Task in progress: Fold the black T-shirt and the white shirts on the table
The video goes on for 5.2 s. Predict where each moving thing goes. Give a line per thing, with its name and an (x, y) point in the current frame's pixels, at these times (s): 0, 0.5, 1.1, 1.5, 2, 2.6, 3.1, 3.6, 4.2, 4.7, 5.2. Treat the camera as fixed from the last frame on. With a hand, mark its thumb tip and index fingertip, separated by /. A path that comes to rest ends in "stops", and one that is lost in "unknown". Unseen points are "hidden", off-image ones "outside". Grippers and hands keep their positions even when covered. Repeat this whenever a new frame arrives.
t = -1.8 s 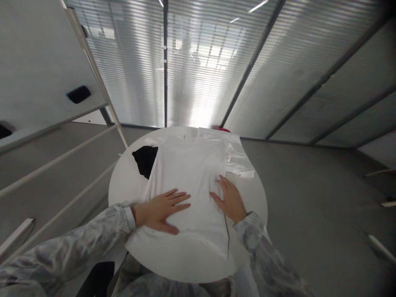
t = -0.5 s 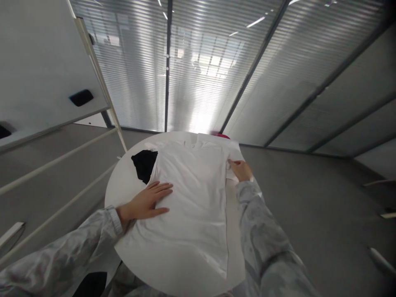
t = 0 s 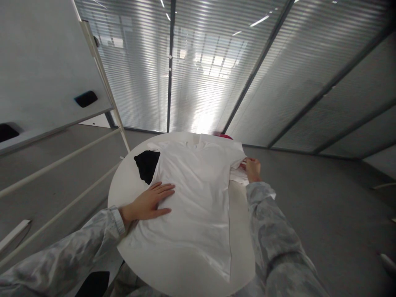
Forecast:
right hand: (264, 155)/(266, 155) (262, 161)/(271, 158) (258, 167)/(265, 163) (264, 168)/(264, 169) (247, 173)/(245, 173) (243, 174)/(241, 175) (241, 175)/(239, 172) unknown

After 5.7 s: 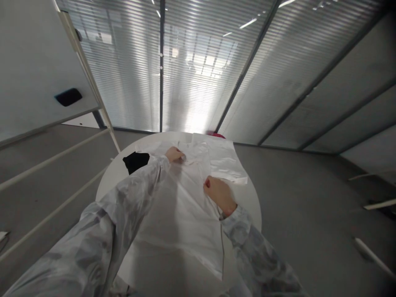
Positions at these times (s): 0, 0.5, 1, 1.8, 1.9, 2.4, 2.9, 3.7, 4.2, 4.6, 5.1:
left hand: (208, 155)/(203, 156) (205, 141)/(203, 143) (202, 143)/(195, 140) (213, 177)/(207, 177) (213, 176)/(208, 177) (213, 175)/(207, 177) (212, 175)/(210, 175) (204, 154)/(199, 151) (204, 151)/(202, 151) unknown
right hand: (229, 184)/(229, 185) (217, 189)/(219, 183) (219, 200)/(219, 200) (211, 228)/(209, 221) (203, 238)/(199, 225) (218, 195)/(220, 195) (216, 202)/(217, 197) (220, 195)/(219, 195) (220, 184)/(218, 186) (222, 183)/(220, 185) (222, 184)/(221, 183)

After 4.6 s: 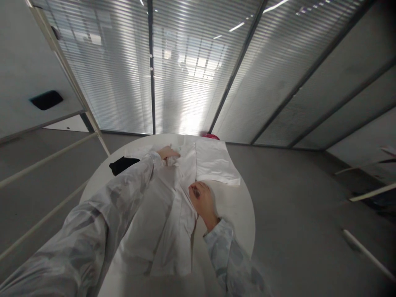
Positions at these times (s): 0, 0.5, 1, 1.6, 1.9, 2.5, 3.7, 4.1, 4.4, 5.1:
white T-shirt: (168, 197) (169, 195) (165, 196) (166, 197) (166, 196) (166, 196) (164, 194) (162, 197) (162, 198) (160, 199)
right hand: (213, 188)/(211, 190) (213, 189)/(212, 188) (205, 195)/(205, 183) (206, 185)/(206, 184) (206, 186)/(206, 184) (207, 186)/(206, 184) (206, 188)/(206, 183) (206, 188)/(206, 183) (206, 188)/(205, 183) (200, 246)/(196, 234)

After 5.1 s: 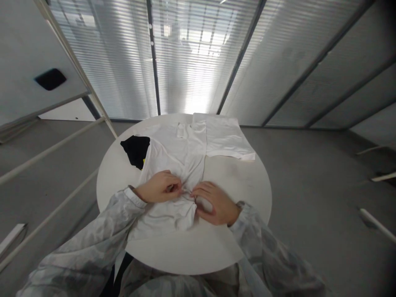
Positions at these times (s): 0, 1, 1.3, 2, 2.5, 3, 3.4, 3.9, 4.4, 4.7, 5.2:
left hand: (202, 191)/(198, 193) (209, 192)/(203, 189) (209, 195)/(200, 194) (210, 203)/(207, 187) (209, 203)/(208, 193) (211, 236)/(220, 212) (209, 219)/(215, 222) (209, 227)/(218, 229) (181, 156)/(174, 153) (179, 159)/(176, 160) (173, 159)/(171, 157)
right hand: (218, 210)/(214, 199) (223, 207)/(226, 208) (218, 173)/(216, 162) (223, 163)/(226, 157) (229, 159)/(226, 155) (223, 161)/(224, 159) (224, 161)/(224, 160) (230, 157)/(229, 158) (229, 159)/(228, 155) (229, 162)/(227, 159) (229, 161)/(227, 159)

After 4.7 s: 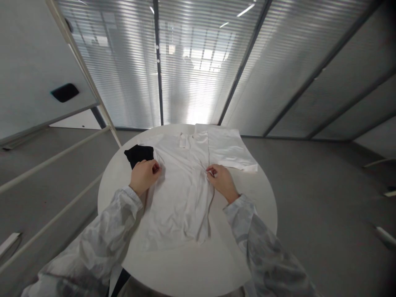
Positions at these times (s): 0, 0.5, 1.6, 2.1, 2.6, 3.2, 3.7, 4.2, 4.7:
left hand: (182, 169)/(179, 170) (176, 168)/(174, 167) (166, 141)/(157, 142) (176, 126)/(173, 126) (216, 140)/(216, 132) (193, 171)/(185, 170) (179, 183)/(176, 179) (179, 200)/(175, 201) (196, 229)/(193, 215)
right hand: (231, 172)/(229, 170) (232, 172)/(229, 170) (229, 171)/(229, 171) (229, 171)/(228, 172) (230, 171)/(229, 172) (219, 152)/(222, 153) (217, 139)/(218, 139) (220, 141)/(220, 140) (216, 147)/(217, 141)

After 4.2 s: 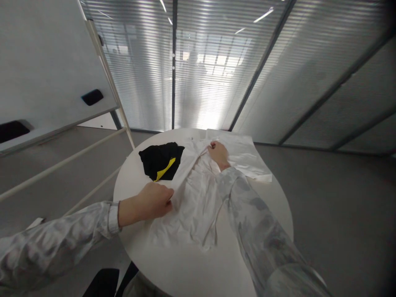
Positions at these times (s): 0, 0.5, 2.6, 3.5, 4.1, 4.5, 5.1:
white T-shirt: (194, 185) (199, 185) (200, 173) (200, 175) (200, 184) (199, 184) (202, 187)
left hand: (190, 201)/(186, 202) (205, 231)/(202, 217) (208, 179)/(203, 189) (199, 186)/(202, 190) (191, 232)/(201, 231) (219, 228)/(217, 209) (225, 244)/(233, 248)
right hand: (231, 146)/(231, 146) (227, 152)/(228, 146) (237, 188)/(239, 185) (238, 209)/(240, 197) (247, 209)/(245, 203) (232, 197)/(233, 197) (260, 212)/(259, 215)

